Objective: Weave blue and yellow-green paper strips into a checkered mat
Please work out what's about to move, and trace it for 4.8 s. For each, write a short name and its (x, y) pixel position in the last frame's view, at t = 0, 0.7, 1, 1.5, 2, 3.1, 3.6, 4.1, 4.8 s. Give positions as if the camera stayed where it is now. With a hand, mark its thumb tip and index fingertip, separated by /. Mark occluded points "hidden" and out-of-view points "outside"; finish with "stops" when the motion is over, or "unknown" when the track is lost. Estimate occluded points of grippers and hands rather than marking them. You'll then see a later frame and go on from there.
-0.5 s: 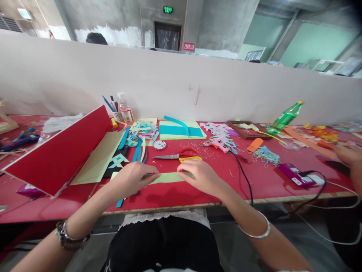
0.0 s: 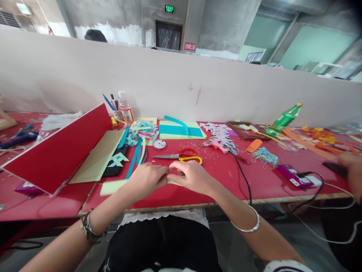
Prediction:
long yellow-green paper strip: (171, 181) (173, 172) (167, 179) (164, 186) (168, 180) (110, 195) (162, 178) (166, 181) (165, 184)
left hand: (165, 176)/(163, 178) (125, 175)/(119, 180) (151, 177)/(150, 166) (164, 180)/(156, 190) (148, 182)/(142, 192) (164, 178)/(159, 182) (122, 172)/(119, 178) (160, 182)/(156, 182) (153, 180)/(149, 186)
right hand: (168, 177)/(170, 175) (197, 169)/(201, 176) (181, 175)/(184, 179) (169, 179)/(171, 183) (202, 166)/(202, 171) (166, 181)/(172, 186) (185, 175)/(189, 182) (178, 180)/(178, 183) (192, 178)/(191, 183)

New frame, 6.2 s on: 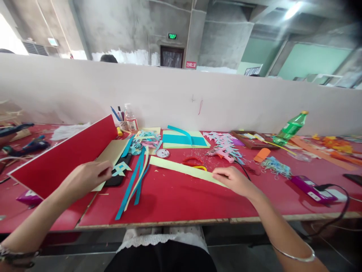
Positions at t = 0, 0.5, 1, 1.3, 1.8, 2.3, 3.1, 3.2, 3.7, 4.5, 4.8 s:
long yellow-green paper strip: (188, 170) (173, 175) (171, 173) (168, 171) (167, 176) (191, 154) (169, 176) (171, 175) (175, 161) (165, 168) (168, 169)
left hand: (115, 168)/(112, 175) (164, 176)/(157, 183) (166, 170)/(157, 179) (150, 166)/(141, 175) (163, 168)/(162, 174) (135, 167)/(136, 171) (179, 156)/(175, 151) (179, 153)/(176, 146) (175, 135)/(175, 140) (170, 129)/(164, 139) (167, 128)/(164, 139)
right hand: (210, 175)/(211, 182) (190, 169)/(188, 174) (182, 169)/(182, 174) (204, 167)/(203, 172) (168, 172)/(171, 177) (199, 160)/(202, 169) (167, 139)/(175, 137) (167, 135)/(172, 136) (173, 128)/(175, 133) (168, 131)/(176, 139) (168, 131)/(175, 140)

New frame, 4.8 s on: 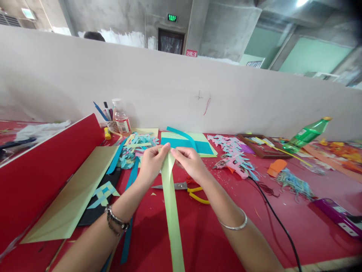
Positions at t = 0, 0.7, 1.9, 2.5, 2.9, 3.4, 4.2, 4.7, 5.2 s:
long yellow-green paper strip: (173, 215) (181, 197) (179, 183) (187, 155) (178, 157) (178, 163) (181, 153) (185, 149) (182, 145)
second yellow-green paper strip: hidden (171, 167) (173, 175) (169, 153) (169, 157) (169, 157) (171, 148) (168, 152) (168, 147)
left hand: (170, 144)/(165, 158) (174, 147)/(169, 160) (175, 149)/(170, 162) (183, 154)/(180, 164) (175, 148)/(166, 163) (172, 147)/(168, 162) (177, 150)/(170, 163) (180, 153)/(174, 165) (176, 150)/(172, 163)
right hand: (172, 149)/(181, 162) (175, 148)/(178, 158) (176, 149)/(186, 160) (190, 137)/(193, 153) (176, 148)/(183, 161) (177, 146)/(182, 160) (180, 145)/(186, 159) (186, 139)/(191, 155) (179, 145)/(189, 159)

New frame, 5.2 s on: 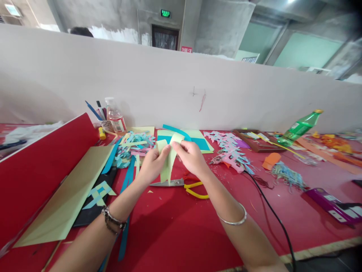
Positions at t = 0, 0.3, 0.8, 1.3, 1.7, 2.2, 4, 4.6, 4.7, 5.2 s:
long yellow-green paper strip: (176, 142) (179, 139) (178, 137) (178, 140) (175, 141) (179, 136) (179, 190) (181, 230) (182, 231) (186, 235)
second yellow-green paper strip: (162, 144) (162, 143) (157, 142) (160, 142) (159, 143) (153, 143) hidden (66, 201) stops
right hand: (173, 142)/(183, 155) (178, 138)/(185, 152) (176, 139)/(185, 153) (172, 143)/(183, 155) (169, 143)/(180, 155) (175, 139)/(180, 153) (197, 203)/(189, 201) (218, 220)/(209, 218) (215, 223)/(206, 217) (198, 235)/(195, 239)

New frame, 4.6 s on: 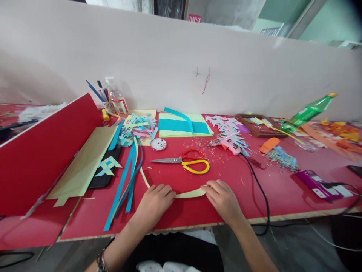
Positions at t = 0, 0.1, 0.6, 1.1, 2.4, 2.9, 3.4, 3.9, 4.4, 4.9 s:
long yellow-green paper strip: (176, 196) (177, 196) (180, 199) (174, 198) (161, 201) (161, 200) (162, 200) (169, 199) (171, 199) (166, 199)
left hand: (170, 196)/(173, 196) (171, 196)/(174, 196) (169, 203)/(173, 201) (163, 202)/(163, 204) (151, 200)/(146, 203) (145, 202)/(142, 203) (142, 211)/(153, 203) (162, 228)/(161, 204) (159, 207)/(162, 203) (149, 202)/(144, 208)
right hand: (207, 189)/(201, 188) (205, 191)/(198, 187) (190, 199)/(187, 203) (178, 200)/(179, 202) (163, 199)/(168, 202) (163, 199)/(169, 200) (163, 199)/(169, 200) (167, 200)/(172, 200) (174, 202)/(175, 204) (170, 199)/(175, 201)

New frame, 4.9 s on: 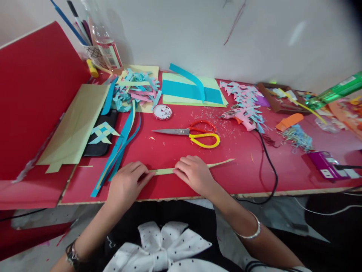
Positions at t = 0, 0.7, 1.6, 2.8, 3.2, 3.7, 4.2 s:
long yellow-green paper strip: (170, 171) (168, 170) (168, 169) (178, 169) stops
left hand: (151, 173)/(146, 178) (148, 171)/(143, 176) (135, 173)/(135, 171) (179, 199)/(175, 170) (176, 197)/(176, 170) (175, 196)/(176, 169) (173, 195)/(175, 169)
right hand: (174, 171)/(179, 172) (172, 169)/(178, 170) (171, 168)/(177, 168) (191, 166)/(196, 169) (206, 164)/(208, 168) (217, 163)/(220, 167) (220, 162)/(224, 167)

